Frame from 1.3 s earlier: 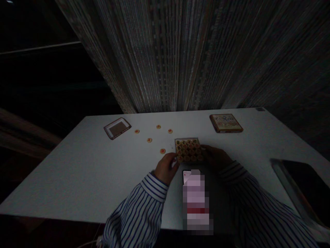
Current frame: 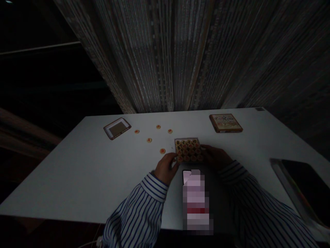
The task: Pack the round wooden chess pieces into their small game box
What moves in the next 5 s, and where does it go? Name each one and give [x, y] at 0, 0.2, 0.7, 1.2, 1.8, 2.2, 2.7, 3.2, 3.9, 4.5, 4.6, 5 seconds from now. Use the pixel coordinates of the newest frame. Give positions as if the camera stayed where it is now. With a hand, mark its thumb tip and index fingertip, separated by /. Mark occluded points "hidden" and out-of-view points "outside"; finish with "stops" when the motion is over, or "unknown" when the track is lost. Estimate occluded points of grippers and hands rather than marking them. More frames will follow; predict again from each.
round wooden chess piece with red character: [162, 151] [162, 151] [162, 151] [162, 151] [162, 151] [162, 152] [163, 152] [163, 152] [161, 148] [175, 151] [176, 152] hidden
left hand: [177, 164]/[178, 156] [177, 164]/[178, 156] [177, 164]/[178, 155] [177, 163]/[178, 155] [165, 155]/[166, 153] [159, 154]/[157, 147] [162, 151]/[161, 146] [163, 154]/[163, 146] [162, 150]/[160, 144] [175, 157]/[175, 150] [176, 158]/[175, 150] [168, 151]/[164, 144]
right hand: [202, 151]/[198, 146] [202, 150]/[199, 145] [202, 150]/[198, 146] [202, 150]/[198, 145] [205, 148]/[201, 144] [203, 144]/[199, 141] [178, 152]/[178, 153] [180, 156]/[179, 154] [183, 152]/[182, 152] [178, 153]/[176, 152] [177, 153]/[176, 152] [178, 152]/[178, 151]

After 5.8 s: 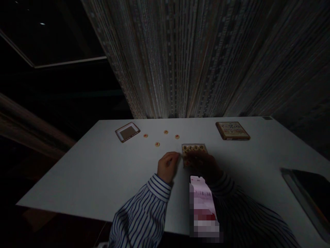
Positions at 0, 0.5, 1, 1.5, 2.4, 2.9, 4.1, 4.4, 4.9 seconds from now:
round wooden chess piece with red character: hidden [182, 157] [187, 152] [186, 149] hidden hidden hidden hidden hidden
left hand: [177, 155]/[181, 155] [180, 156]/[181, 154] [186, 151]/[185, 150] [185, 150]/[185, 148] [178, 149]/[178, 147] [178, 150]/[178, 148] [177, 150]/[178, 148] [178, 150]/[178, 148] [181, 158]/[180, 149]
right hand: [190, 156]/[185, 158] [189, 158]/[183, 157] [191, 155]/[187, 151] [188, 153]/[185, 152] [186, 150]/[188, 150] [186, 150]/[189, 151] stops

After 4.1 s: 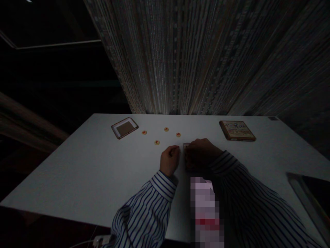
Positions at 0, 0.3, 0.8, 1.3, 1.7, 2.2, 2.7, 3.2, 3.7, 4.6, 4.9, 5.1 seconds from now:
left hand: [179, 149]/[179, 147] [179, 149]/[180, 147] [183, 158]/[182, 148] [183, 158]/[182, 148] [183, 158]/[182, 149] [182, 156]/[182, 149] [183, 157]/[183, 152] [184, 159]/[186, 154] stops
right hand: [189, 152]/[190, 152] [190, 152]/[190, 153] [189, 151]/[190, 153] [189, 152]/[190, 152] [189, 152]/[189, 153] [193, 151]/[190, 148] [216, 153]/[211, 148] [212, 157]/[207, 152] stops

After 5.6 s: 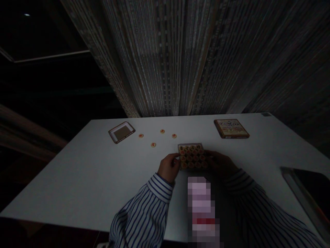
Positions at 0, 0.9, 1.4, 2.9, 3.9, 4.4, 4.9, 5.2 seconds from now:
round wooden chess piece with red character: [141, 136] [141, 136] [141, 136] [143, 136] [175, 139] [179, 143] stops
left hand: [178, 161]/[180, 155] [168, 157]/[167, 159] [147, 157]/[148, 158] [144, 137]/[143, 134] [176, 142]/[174, 137] [180, 145]/[177, 141] stops
right hand: [207, 158]/[201, 152] [210, 149]/[211, 152] [185, 144]/[182, 144] [157, 136]/[156, 135] [191, 129]/[187, 128] [184, 140]/[183, 140] [181, 144]/[180, 143] [182, 143]/[180, 142]

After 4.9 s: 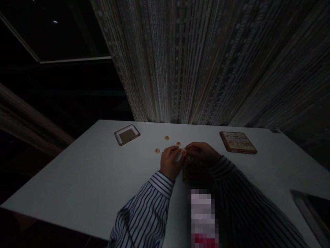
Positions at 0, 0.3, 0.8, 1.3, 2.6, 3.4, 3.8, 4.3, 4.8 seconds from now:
left hand: [184, 155]/[183, 150] [184, 155]/[184, 151] [182, 153]/[182, 153] [182, 153]/[181, 152] [183, 154]/[182, 151] [181, 152]/[181, 150] [182, 153]/[181, 150] [178, 153]/[179, 152] [178, 155]/[179, 153]

